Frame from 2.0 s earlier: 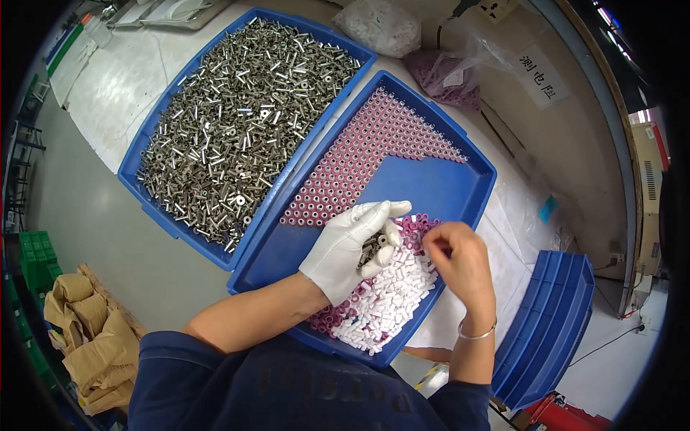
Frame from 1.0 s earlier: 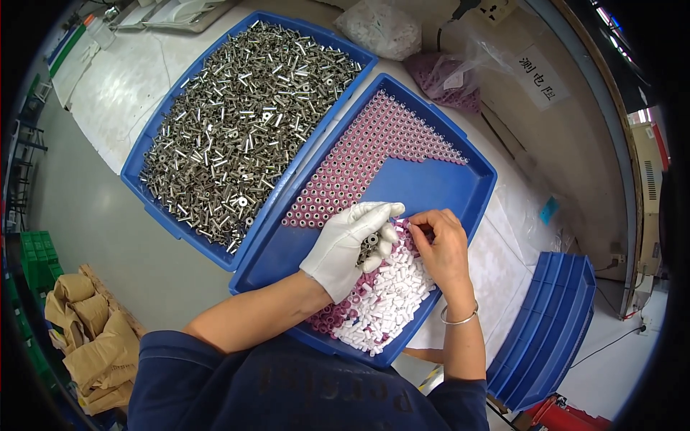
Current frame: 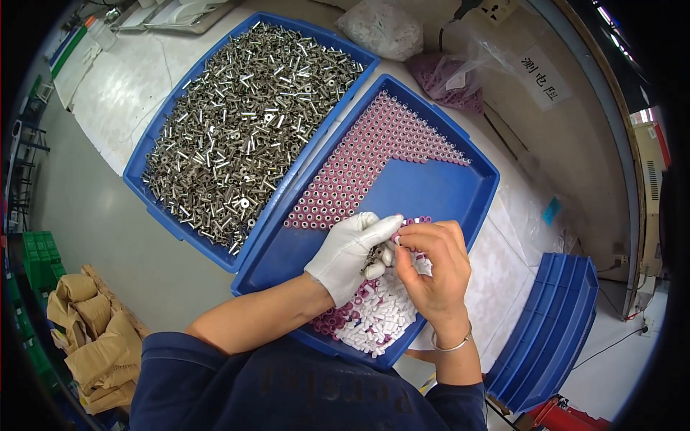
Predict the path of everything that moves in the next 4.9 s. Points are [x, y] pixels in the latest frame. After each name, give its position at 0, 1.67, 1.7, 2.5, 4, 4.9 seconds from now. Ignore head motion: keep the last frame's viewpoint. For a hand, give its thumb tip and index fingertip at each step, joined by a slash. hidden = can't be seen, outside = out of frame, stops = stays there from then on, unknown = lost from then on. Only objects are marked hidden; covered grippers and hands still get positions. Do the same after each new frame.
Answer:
handful of metal rivets: [375, 255] [372, 249] [372, 249] [405, 236] [401, 230] [402, 238]
small white sleeve: hidden [425, 258] [425, 258] [440, 220] hidden hidden
left hand: [390, 216]/[387, 233] [382, 209]/[395, 220] [383, 209]/[395, 220] [418, 206]/[410, 217] [407, 190]/[424, 198] [421, 200]/[431, 207]
right hand: [400, 247]/[402, 241] [435, 263]/[430, 255] [436, 261]/[432, 253] [444, 227]/[444, 222] [451, 198]/[453, 196] [462, 227]/[465, 222]

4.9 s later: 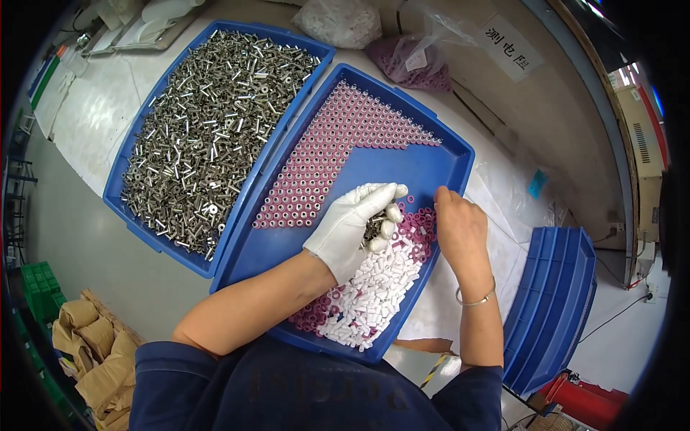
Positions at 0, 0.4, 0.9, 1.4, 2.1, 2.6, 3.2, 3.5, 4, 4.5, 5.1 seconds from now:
handful of metal rivets: [373, 227] [372, 225] [371, 225] [367, 220] [369, 226] [365, 218] [364, 212] [366, 217] [364, 213] [361, 214] [359, 215]
small white sleeve: hidden hidden [421, 226] [416, 200] [399, 214] [408, 175] [418, 149] hidden hidden hidden hidden
small pink ring: hidden hidden hidden hidden [394, 213] [408, 174] [418, 149] hidden hidden hidden hidden
left hand: [388, 186]/[400, 193] [385, 184]/[396, 190] [382, 184]/[394, 190] [377, 181]/[386, 185] [383, 192]/[376, 203] [369, 178]/[382, 186] [360, 178]/[381, 181] [367, 177]/[384, 177] [369, 175]/[384, 175] unknown
right hand: [441, 210]/[443, 204] [421, 220]/[423, 218] [430, 235]/[432, 231] [424, 205]/[426, 202] [402, 221]/[407, 217] [414, 185]/[414, 177] [423, 161]/[424, 157] [420, 214]/[421, 213] [417, 221]/[414, 214] [415, 223]/[414, 214] [401, 201]/[402, 200]

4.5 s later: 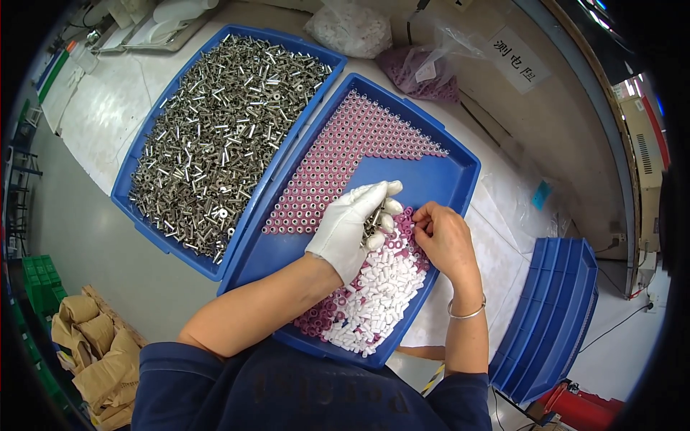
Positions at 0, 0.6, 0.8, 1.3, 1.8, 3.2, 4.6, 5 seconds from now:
handful of metal rivets: [370, 222] [367, 223] [395, 226] [389, 225] [375, 221] [372, 219] [382, 224] [385, 239]
small white sleeve: hidden hidden hidden hidden hidden hidden [418, 213] [394, 221]
small pink ring: hidden hidden hidden hidden hidden hidden [412, 214] [392, 221]
right hand: [422, 232]/[420, 223] [409, 210]/[410, 209] [409, 214]/[411, 211] [404, 204]/[408, 197] [397, 206]/[399, 201] [425, 243]/[424, 238] [416, 221]/[422, 214] [400, 230]/[403, 222]

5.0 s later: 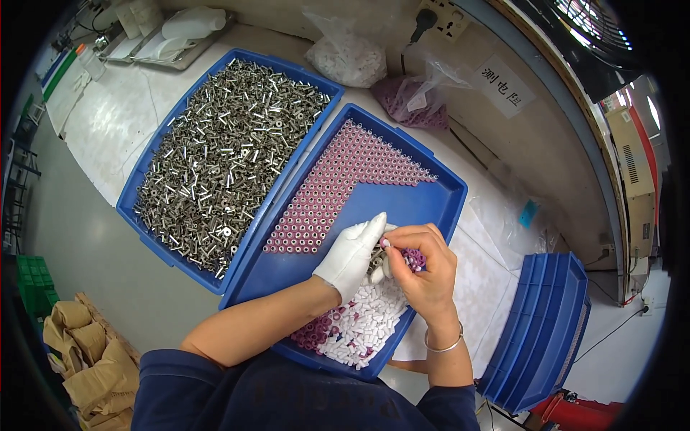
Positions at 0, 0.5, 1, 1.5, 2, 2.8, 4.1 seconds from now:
handful of metal rivets: [376, 259] [380, 266] [373, 248] stops
small white sleeve: [385, 242] [383, 250] [422, 187] [425, 184] hidden hidden hidden
small pink ring: [383, 242] [382, 250] [421, 187] [425, 184] hidden hidden hidden
small white sleeve: hidden hidden hidden hidden [399, 263] [399, 230] [428, 183]
left hand: [381, 215]/[398, 236] [384, 218]/[394, 244] [373, 215]/[393, 222] [376, 218]/[391, 219] [377, 213]/[388, 219] [378, 213]/[377, 222] [366, 213]/[385, 220]
right hand: [390, 250]/[393, 243] [390, 250]/[393, 244] [428, 189]/[429, 186] [423, 190]/[429, 186] [412, 267]/[411, 264] [406, 235]/[408, 232] [433, 187]/[434, 185]

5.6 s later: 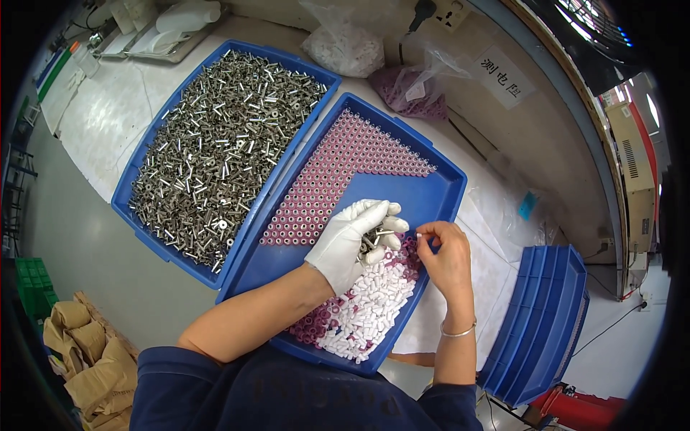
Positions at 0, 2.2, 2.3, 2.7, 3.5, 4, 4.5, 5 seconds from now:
handful of metal rivets: [371, 239] [365, 237] [365, 236] [369, 233] [376, 239] [374, 242] [379, 257] [376, 254]
small white sleeve: [418, 235] [435, 175] [434, 175] hidden hidden hidden hidden hidden
small white sleeve: hidden hidden hidden hidden [434, 226] [431, 221] [409, 226] [402, 223]
small pink ring: [430, 228] [430, 228] [430, 228] [430, 228] [430, 228] [429, 224] [404, 228] [396, 223]
left hand: [379, 204]/[393, 208] [370, 201]/[388, 209] [369, 201]/[388, 209] [370, 205]/[386, 208] [378, 207]/[397, 210] [379, 210]/[400, 208] [389, 221]/[411, 220] [380, 214]/[404, 225]
right hand: [420, 242]/[421, 239] [438, 180]/[439, 179] [437, 182]/[439, 181] [418, 266]/[418, 263] [443, 233]/[441, 226] [439, 231]/[439, 226] [405, 234]/[414, 225] [407, 230]/[413, 224]

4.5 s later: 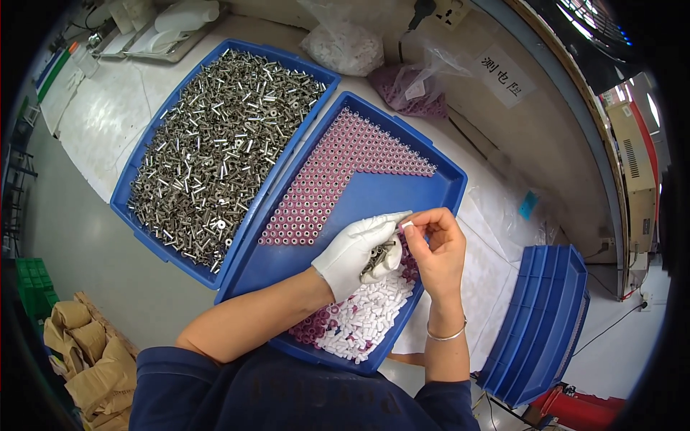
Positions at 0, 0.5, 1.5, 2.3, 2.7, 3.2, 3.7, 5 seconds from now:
handful of metal rivets: [377, 256] [374, 253] [363, 234] [366, 238] [365, 239] [366, 242] [365, 240] [320, 216]
small white sleeve: hidden hidden hidden [399, 216] [403, 220] [386, 223] [441, 177] [439, 176]
small pink ring: hidden hidden [397, 217] [399, 219] [401, 218] [385, 224] [441, 178] [439, 178]
left hand: [388, 220]/[410, 219] [378, 212]/[403, 224] [362, 201]/[382, 204] [372, 202]/[378, 206] [373, 208]/[370, 215] [374, 203]/[381, 218] [362, 199]/[388, 214] [318, 176]/[340, 174]
right hand: [403, 233]/[412, 223] [406, 229]/[412, 223] [429, 225]/[429, 224] [406, 222]/[408, 218] [405, 228]/[408, 221] [393, 231]/[394, 225] [448, 180]/[448, 177] [444, 184]/[444, 179]

